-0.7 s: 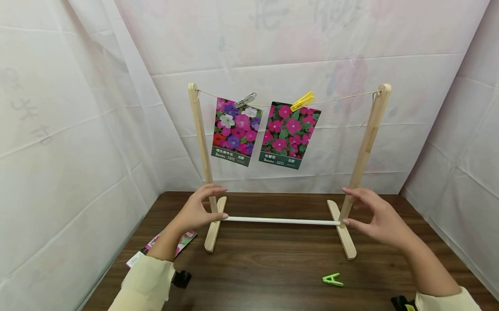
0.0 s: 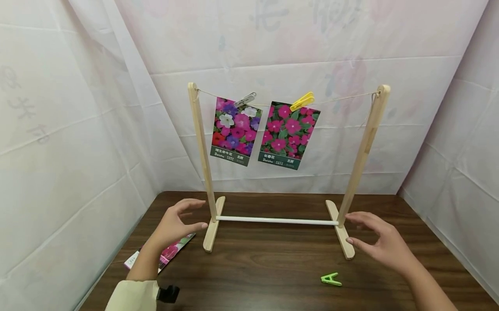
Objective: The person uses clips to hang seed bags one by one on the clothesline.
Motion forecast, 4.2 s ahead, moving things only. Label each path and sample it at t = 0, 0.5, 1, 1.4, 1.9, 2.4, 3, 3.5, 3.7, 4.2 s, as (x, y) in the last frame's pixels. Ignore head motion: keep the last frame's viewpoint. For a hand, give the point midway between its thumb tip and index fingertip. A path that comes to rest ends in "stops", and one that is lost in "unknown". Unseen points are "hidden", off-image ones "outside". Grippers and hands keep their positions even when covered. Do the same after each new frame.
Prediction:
green plastic clip: (331, 280) (331, 280) (331, 280) (331, 280) (331, 280) (331, 280) (331, 280) (332, 277) (333, 273) (336, 263)
left hand: (198, 215) (178, 225) (164, 231) (156, 235) (147, 241) (142, 245) (142, 253) (136, 257) (136, 254) (138, 251)
right hand: (342, 232) (338, 246) (339, 256) (343, 262) (342, 268) (335, 274) (326, 279) (330, 279) (332, 276) (335, 266)

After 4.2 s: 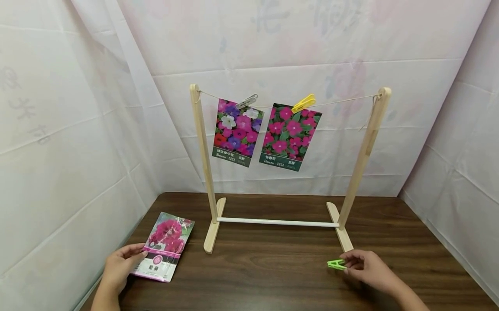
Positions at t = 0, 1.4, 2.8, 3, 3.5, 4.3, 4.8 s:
pink and white hollyhock seed bag: (164, 246) (187, 231) (235, 228) (243, 227) (260, 227) (285, 213) (298, 197)
green plastic clip: (337, 264) (346, 247) (348, 234) (349, 233) (350, 229) (358, 213) (360, 192)
left hand: (138, 252) (162, 240) (209, 234) (217, 233) (234, 232) (257, 216) (270, 201)
right hand: (336, 267) (346, 249) (350, 238) (350, 237) (352, 233) (362, 216) (364, 195)

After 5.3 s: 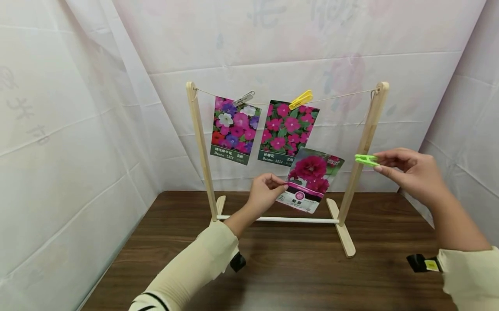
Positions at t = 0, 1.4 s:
pink and white hollyhock seed bag: (309, 180) (331, 149)
green plastic clip: (366, 160) (357, 90)
left hand: (281, 186) (302, 159)
right hand: (372, 164) (365, 86)

